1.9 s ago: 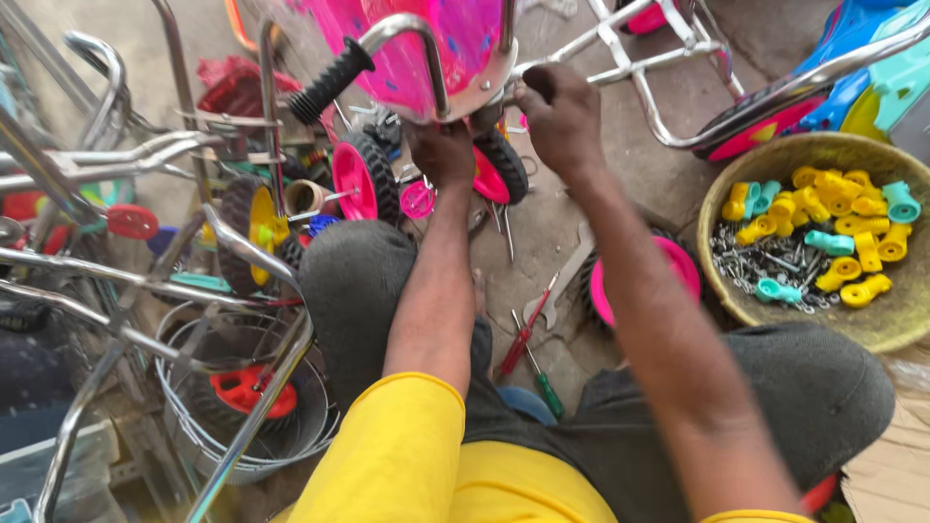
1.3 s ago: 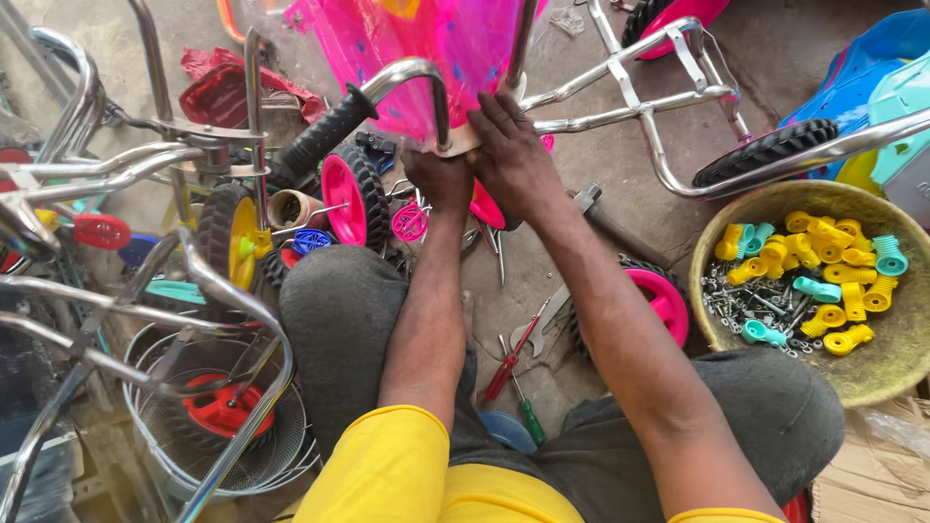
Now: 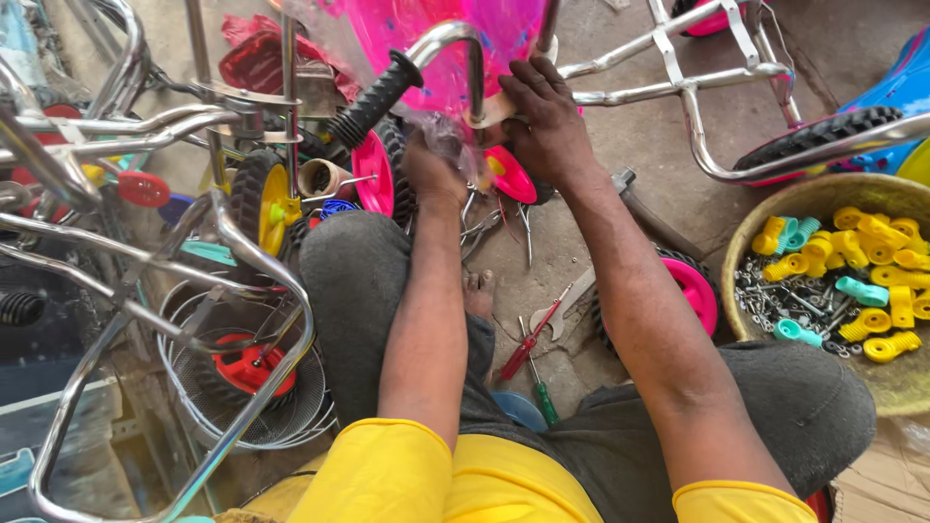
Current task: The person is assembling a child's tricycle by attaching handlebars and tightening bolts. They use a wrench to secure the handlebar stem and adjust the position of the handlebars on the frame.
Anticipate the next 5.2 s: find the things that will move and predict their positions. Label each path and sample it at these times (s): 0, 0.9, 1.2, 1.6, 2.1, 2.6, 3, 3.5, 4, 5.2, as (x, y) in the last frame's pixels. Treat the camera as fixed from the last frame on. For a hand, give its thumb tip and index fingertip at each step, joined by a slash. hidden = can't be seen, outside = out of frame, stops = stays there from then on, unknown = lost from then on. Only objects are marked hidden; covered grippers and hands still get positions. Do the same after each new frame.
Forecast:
chrome tricycle with plastic-wrapped pink fairing: (494, 87) (493, 85) (502, 85) (504, 77) (503, 77) (505, 80) (503, 86) (526, 72) (493, 72) (530, 156)
left hand: (421, 122)/(432, 114) (448, 124)/(452, 121) (449, 107)/(460, 125) (498, 116)/(466, 115) (493, 109)/(474, 104) (498, 111)/(482, 117) (491, 110)/(465, 118) (478, 140)/(454, 133) (304, 73)/(368, 39) (274, 20)/outside
right hand: (509, 125)/(502, 80) (502, 121)/(514, 72) (505, 127)/(519, 77) (500, 126)/(520, 73) (502, 127)/(520, 73) (504, 124)/(524, 72) (507, 124)/(525, 73) (525, 118)/(542, 76) (362, 160)/(359, 119) (760, 154)/(729, 130)

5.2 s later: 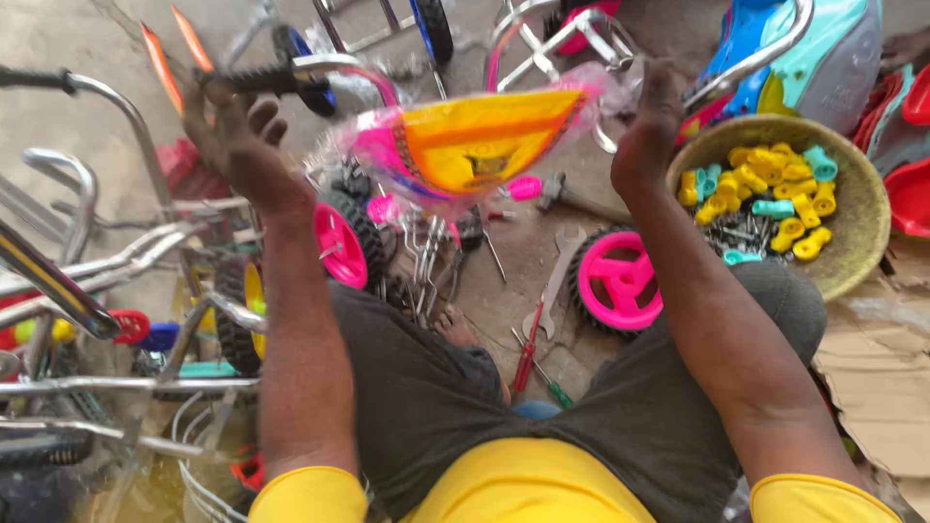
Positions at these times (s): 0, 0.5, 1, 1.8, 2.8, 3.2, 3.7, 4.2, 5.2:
chrome tricycle with plastic-wrapped pink fairing: (472, 145) (465, 143) (472, 140) (577, 63) (623, 19) (621, 14) (582, 42) (588, 6) (516, 34)
left hand: (229, 105)/(217, 92) (393, 192)/(404, 180) (417, 167)/(425, 167) (474, 37)/(506, 27) (510, 43)/(554, 47) (514, 55)/(550, 52) (481, 74)/(516, 79) (491, 70)/(499, 73) (480, 70)/(488, 74)
right hand: (641, 82)/(613, 76) (501, 161)/(498, 140) (496, 165)/(490, 144) (723, 77)/(652, 67) (689, 57)/(701, 50) (675, 59)/(658, 67) (674, 91)/(644, 69) (599, 99)/(612, 101) (541, 100)/(531, 97)

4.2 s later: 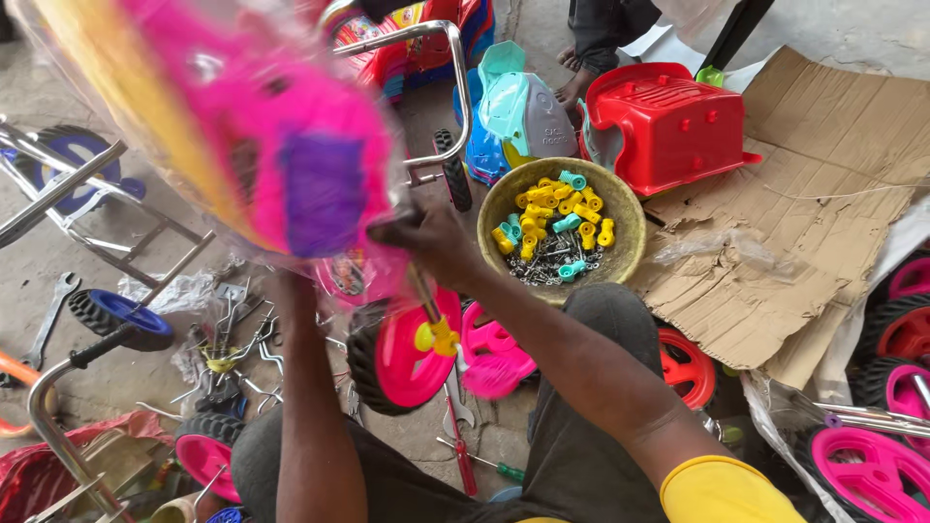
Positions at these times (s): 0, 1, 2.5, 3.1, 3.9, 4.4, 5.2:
chrome tricycle with plastic-wrapped pink fairing: (334, 174) (282, 224) (297, 226) (287, 228) (293, 216) (294, 216) (304, 234)
left hand: (292, 245)/(301, 243) (266, 263)/(277, 260) (335, 283)/(288, 267) (325, 276)/(294, 268) (300, 323)/(260, 313) (239, 256)/(210, 273) (218, 257)/(238, 275)
right hand: (374, 235)/(388, 228) (330, 257)/(323, 258) (341, 269)/(337, 255) (345, 253)/(349, 248) (327, 209)/(306, 207) (297, 239)/(286, 227) (293, 241)/(292, 234)

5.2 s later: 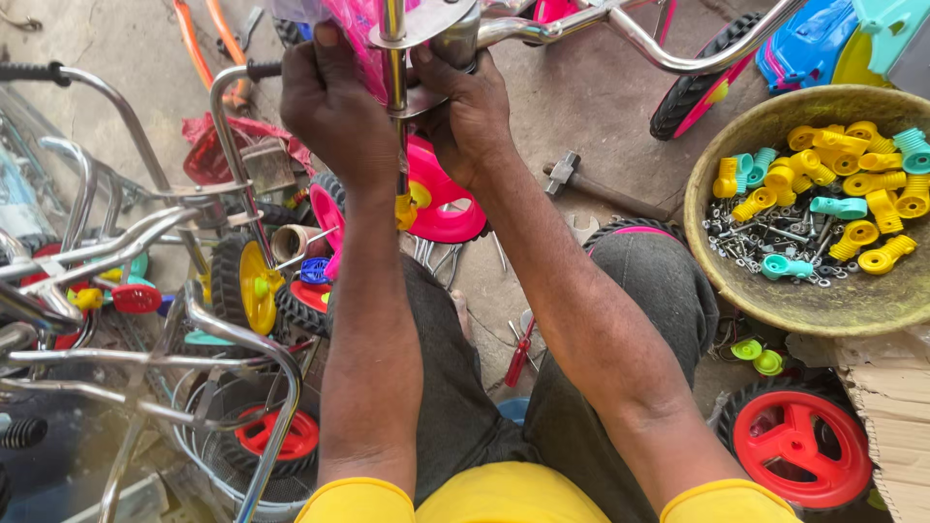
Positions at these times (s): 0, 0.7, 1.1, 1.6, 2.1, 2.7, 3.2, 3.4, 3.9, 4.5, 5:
chrome tricycle with plastic-wrapped pink fairing: (443, 51) (421, 44) (428, 45) (430, 45) (425, 62) (418, 62) (415, 48) (411, 39) (411, 35) (419, 38) (408, 29)
left hand: (323, 28)/(344, 64) (419, 122)/(331, 113) (355, 78)/(346, 77) (372, 72)/(361, 45) (310, 38)/(337, 45) (307, 38)/(327, 44) (376, 62)/(348, 57) (356, 71)/(331, 55) (369, 92)/(325, 49) (375, 86)/(347, 80) (368, 72)/(348, 52)
right hand: (426, 53)/(433, 42) (414, 64)/(425, 49) (408, 76)/(417, 59) (414, 63)/(418, 51) (404, 57)/(413, 51) (392, 56)/(408, 47) (409, 60)/(406, 43) (412, 59)/(409, 43) (419, 63)/(414, 47) (423, 63)/(420, 42) (412, 55)/(409, 34)

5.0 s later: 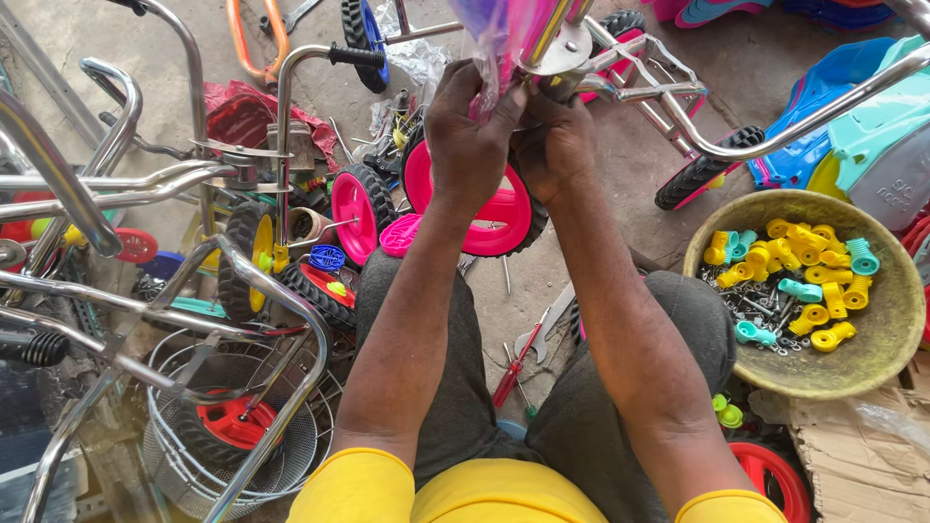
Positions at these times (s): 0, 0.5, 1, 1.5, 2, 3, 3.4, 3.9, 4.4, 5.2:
chrome tricycle with plastic-wrapped pink fairing: (549, 65) (543, 68) (542, 63) (540, 65) (552, 74) (562, 61) (559, 48) (518, 80) (524, 107) (522, 190)
left hand: (520, 91)/(509, 71) (476, 51)/(466, 65) (482, 51)/(469, 64) (494, 57)/(477, 62) (502, 76)/(487, 82) (527, 87)/(500, 51) (523, 79)/(500, 31) (488, 108)/(465, 78) (474, 132)/(463, 110) (495, 216)/(494, 222)
right hand: (532, 86)/(532, 68) (528, 89)/(524, 76) (525, 87)/(525, 71) (522, 85)/(522, 65) (524, 101)/(534, 80) (583, 76)/(560, 55) (584, 60)/(554, 58) (541, 103)/(513, 107) (787, 119)/(775, 106) (745, 122)/(744, 141)

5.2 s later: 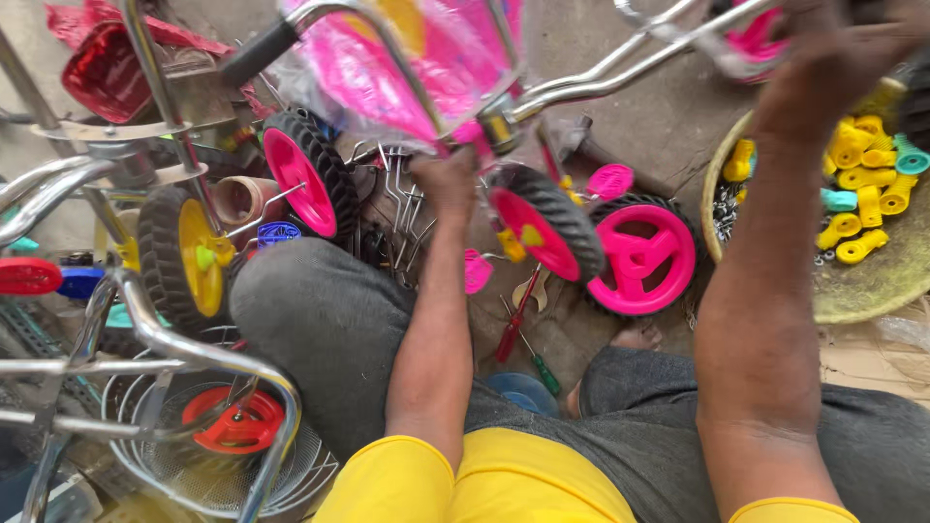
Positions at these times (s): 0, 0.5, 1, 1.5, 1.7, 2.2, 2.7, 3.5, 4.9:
chrome tricycle with plastic-wrapped pink fairing: (494, 116) (479, 115) (448, 121) (459, 134) (455, 135) (452, 120) (453, 118) (456, 109) (460, 116)
left hand: (464, 150)/(464, 158) (463, 152)/(456, 157) (415, 159)/(433, 153) (427, 177)/(436, 168) (424, 176)/(435, 175) (435, 157)/(442, 167) (429, 150)/(441, 157) (437, 140)/(448, 149) (443, 148)/(457, 158)
right hand: outside/(810, 13) (499, 91)/(498, 68) (457, 125)/(451, 99) (460, 133)/(455, 114) (458, 134)/(455, 119) (459, 130)/(461, 112) (462, 120)/(461, 110) (461, 111)/(454, 92) (467, 116)/(461, 101)

